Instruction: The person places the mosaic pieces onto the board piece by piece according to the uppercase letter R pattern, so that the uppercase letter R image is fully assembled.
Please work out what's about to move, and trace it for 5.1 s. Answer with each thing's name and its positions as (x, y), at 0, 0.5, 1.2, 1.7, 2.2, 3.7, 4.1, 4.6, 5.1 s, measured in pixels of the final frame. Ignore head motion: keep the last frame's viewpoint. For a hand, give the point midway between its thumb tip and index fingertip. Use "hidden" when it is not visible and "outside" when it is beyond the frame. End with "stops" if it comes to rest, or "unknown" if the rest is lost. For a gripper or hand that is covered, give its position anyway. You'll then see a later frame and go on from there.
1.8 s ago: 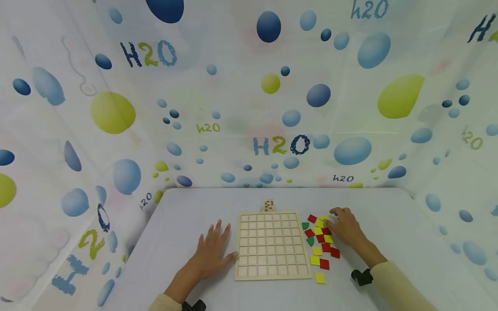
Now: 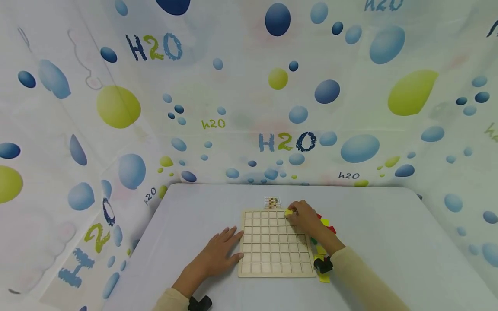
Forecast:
yellow square tile: (289, 213) (271, 215) (265, 219) stops
red square tile: (318, 216) (318, 216) (318, 216) (317, 213) (316, 210) (277, 216) (273, 219) stops
right hand: (282, 213) (264, 217) (261, 220) (299, 208) (310, 212) (270, 217) (267, 220) (270, 220) (312, 219)

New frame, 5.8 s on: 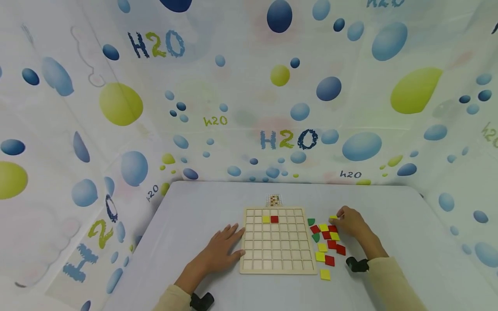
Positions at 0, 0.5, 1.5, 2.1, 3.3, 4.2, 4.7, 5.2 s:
yellow square tile: (333, 218) (331, 214) (289, 216) (282, 219) stops
green quarter-circle tile: (311, 222) (311, 222) (311, 222) (311, 222) (311, 218) (318, 214) (302, 214) (291, 220)
right hand: (329, 220) (324, 217) (282, 217) (276, 220) (303, 218) (310, 216) (294, 215) (283, 220)

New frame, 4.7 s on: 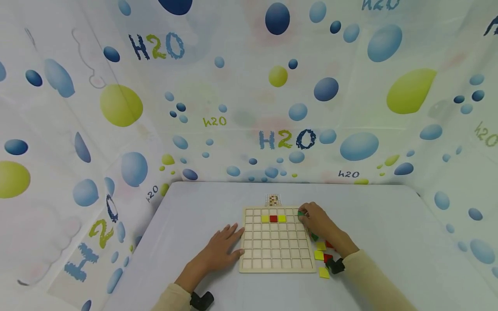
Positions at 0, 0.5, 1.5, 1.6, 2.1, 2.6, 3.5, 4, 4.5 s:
green quarter-circle tile: (301, 213) (290, 219) stops
red square tile: (331, 227) (331, 227) (331, 226) (331, 224) (330, 217) (322, 212) (273, 219) (265, 225) (266, 225)
right hand: (293, 214) (282, 220) (326, 226) (326, 224) (324, 220) (316, 215) (266, 221) (258, 228) (264, 228)

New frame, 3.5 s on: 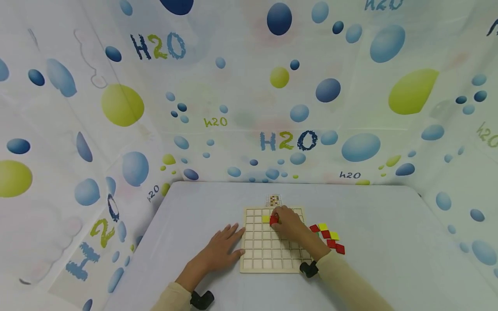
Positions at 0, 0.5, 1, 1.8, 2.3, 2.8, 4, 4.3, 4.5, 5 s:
red square tile: (314, 228) (314, 228) (314, 228) (315, 223) (314, 219) (316, 218) (292, 225) stops
right hand: (266, 222) (259, 229) (265, 229) (307, 224) (307, 221) (308, 220) (286, 228) (304, 221) (320, 224) (319, 223)

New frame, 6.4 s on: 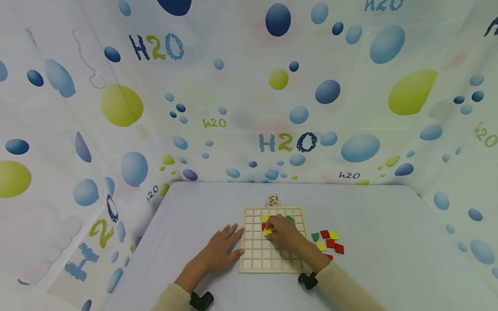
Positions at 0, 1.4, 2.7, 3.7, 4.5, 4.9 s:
red square tile: (325, 234) (325, 234) (310, 218) (275, 233) stops
right hand: (260, 234) (319, 231) (302, 221) (267, 234) (268, 237) (303, 229)

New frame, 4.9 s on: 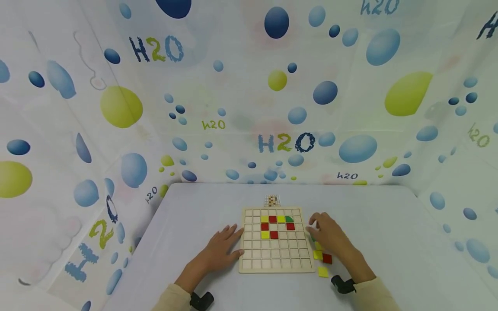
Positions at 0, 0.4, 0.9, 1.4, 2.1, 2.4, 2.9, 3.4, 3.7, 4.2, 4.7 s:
yellow square tile: (330, 233) (329, 230) (320, 224) (312, 220) (283, 230) stops
green quarter-circle tile: (313, 238) (313, 238) (313, 238) (313, 238) (313, 238) (313, 238) (313, 238) (313, 238) (313, 238) (314, 228) (313, 230)
right hand: (302, 229) (323, 233) (313, 226) (305, 221) (274, 232) (275, 234) (276, 236) (280, 233) (301, 226) (306, 231) (304, 233)

